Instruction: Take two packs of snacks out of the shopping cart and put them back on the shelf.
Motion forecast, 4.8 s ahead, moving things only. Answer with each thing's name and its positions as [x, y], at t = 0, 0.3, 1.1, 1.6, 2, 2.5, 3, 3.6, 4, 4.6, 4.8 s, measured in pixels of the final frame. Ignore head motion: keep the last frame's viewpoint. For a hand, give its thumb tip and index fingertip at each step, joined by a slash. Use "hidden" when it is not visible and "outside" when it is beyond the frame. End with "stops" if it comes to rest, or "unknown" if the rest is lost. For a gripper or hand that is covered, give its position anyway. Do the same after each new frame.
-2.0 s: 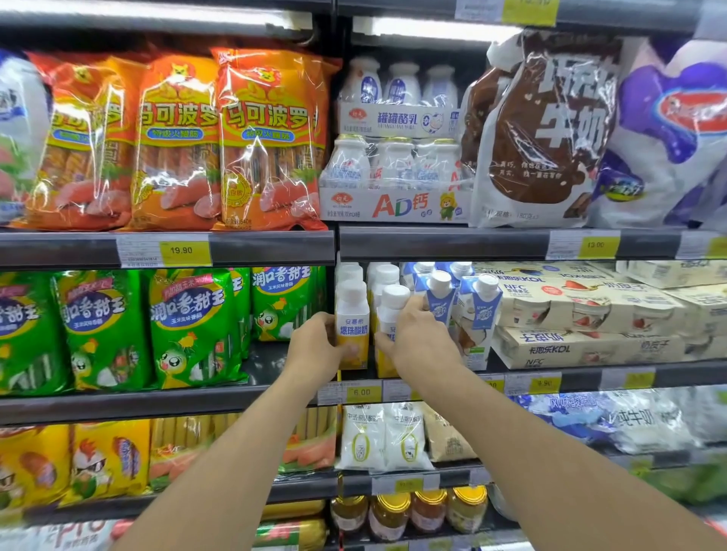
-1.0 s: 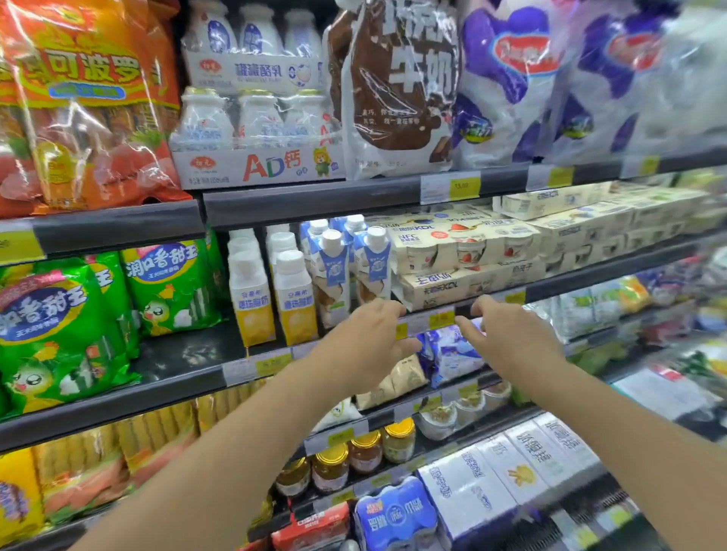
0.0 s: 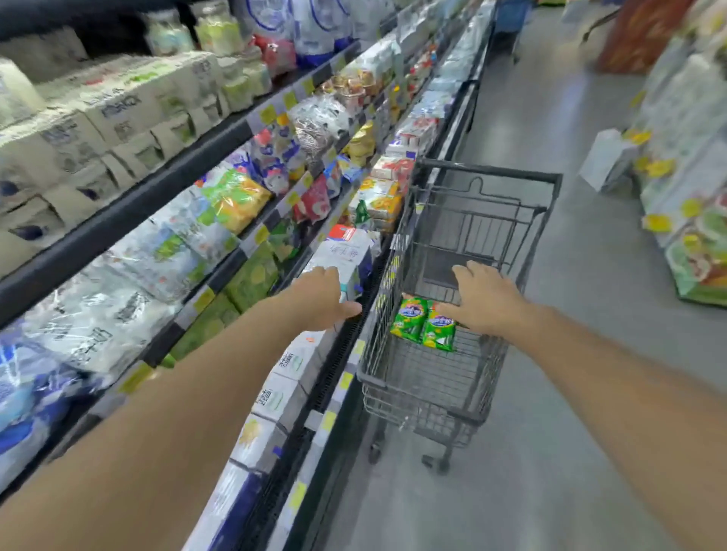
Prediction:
green corn sausage pack: [410, 318] [410, 318] [410, 318] [411, 319] [425, 328] [434, 333] [432, 326] [374, 210] [275, 199] outside hidden
green corn sausage pack: [440, 326] [440, 326] [440, 326] [442, 324] [453, 324] [457, 331] [460, 322] [441, 197] [343, 154] outside hidden
left hand: [367, 303]/[337, 276] [427, 283]/[403, 270] [428, 318]/[415, 311] [420, 332]/[414, 313] [434, 331]/[412, 326] [444, 334]/[429, 336] [437, 324]/[427, 325] [381, 207]/[377, 204] [288, 196]/[278, 197] outside unknown
right hand: [437, 302]/[462, 264] [477, 292]/[503, 278] [457, 322]/[463, 327] [442, 328]/[451, 337] [447, 330]/[458, 333] [450, 339]/[462, 342] [454, 331]/[462, 331] [436, 214]/[441, 210] [339, 173]/[339, 163] outside unknown

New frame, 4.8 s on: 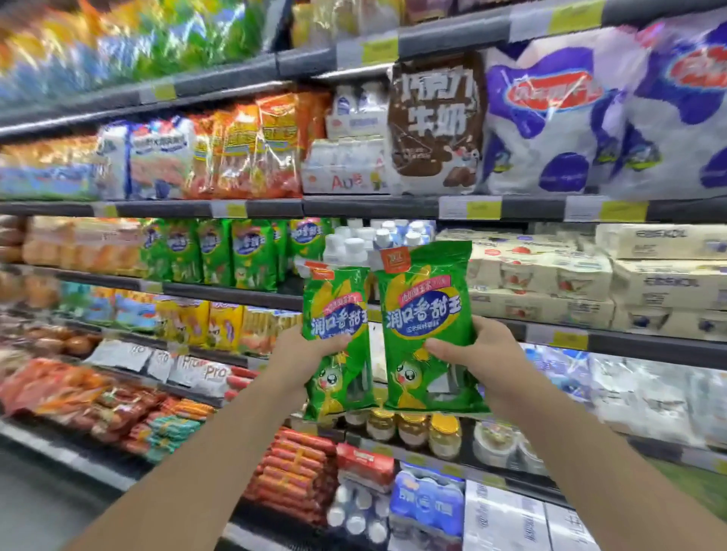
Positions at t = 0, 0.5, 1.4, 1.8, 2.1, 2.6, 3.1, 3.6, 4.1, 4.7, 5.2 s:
white and yellow yogurt bottle: [356, 255] [356, 255] [356, 255] [356, 255] [356, 255] [356, 255] [356, 255] [349, 266] [341, 260] [331, 246] [331, 246]
green corn sausage pack: [338, 339] [252, 305] [297, 249] [300, 234] [300, 234] hidden hidden hidden hidden hidden hidden
green corn sausage pack: [429, 327] [324, 308] [310, 296] [301, 287] [303, 266] [292, 257] stops
blue and white coconut drink carton: [384, 239] [384, 239] [384, 239] [384, 239] [384, 239] [384, 239] [384, 239] [384, 239] [384, 239] [384, 239] [382, 261]
blue and white coconut drink carton: [412, 237] [412, 237] [412, 237] [412, 237] [412, 237] [412, 237] [412, 237] [412, 237] [412, 237] [412, 237] [409, 268]
left hand: [349, 331]/[333, 330] [264, 300]/[260, 301] [287, 249]/[280, 231] [280, 255]/[280, 229] [263, 258]/[269, 246] [281, 299]/[275, 282] [299, 288]/[288, 284] [340, 278]/[327, 260] [338, 278]/[325, 266] [347, 265]/[340, 246] [390, 252]/[373, 222]
right hand: [416, 345]/[421, 331] [312, 314]/[321, 308] [299, 302]/[311, 292] [290, 292]/[301, 283] [291, 265]/[309, 260] [282, 254]/[306, 247] [325, 280]/[329, 288] [349, 289]/[361, 295] [352, 288]/[365, 299] [401, 294]/[426, 297] [403, 296]/[414, 304]

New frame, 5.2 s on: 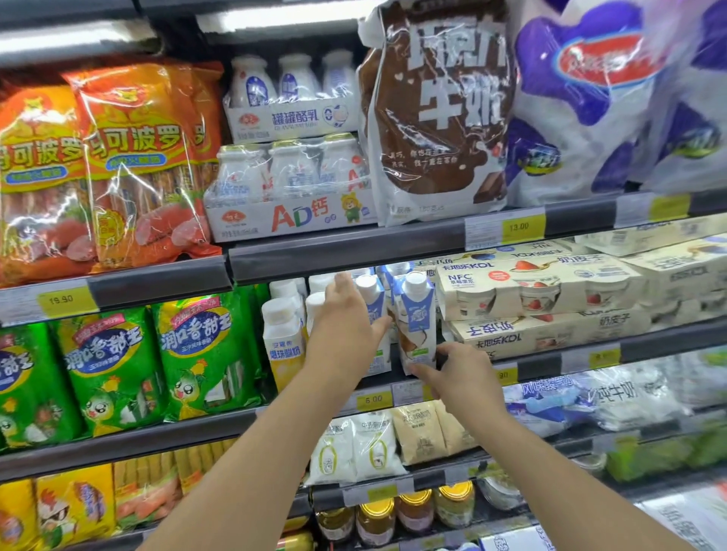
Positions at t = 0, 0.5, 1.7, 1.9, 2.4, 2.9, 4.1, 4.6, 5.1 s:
white and yellow yogurt bottle: [284, 344] [284, 344] [290, 327] [282, 346] [289, 341] [290, 339] [291, 341] stops
white and yellow yogurt bottle: [318, 312] [318, 312] [318, 312] [318, 312] [318, 312] [312, 342] [320, 339] [324, 339] [328, 339]
left hand: [388, 309]/[345, 268] [387, 306]/[355, 279] [329, 339]/[292, 286] [306, 362]/[256, 310] [299, 373]/[266, 335] [305, 375]/[281, 352] [299, 380]/[281, 360] [300, 383]/[284, 357] [301, 385]/[276, 351]
right hand: [409, 362]/[425, 369] [407, 360]/[429, 371] [396, 350]/[423, 356] [398, 355]/[427, 349] [401, 382]/[418, 371] [325, 384]/[355, 371] [312, 371]/[347, 385] [319, 378]/[352, 376] [400, 356]/[431, 353]

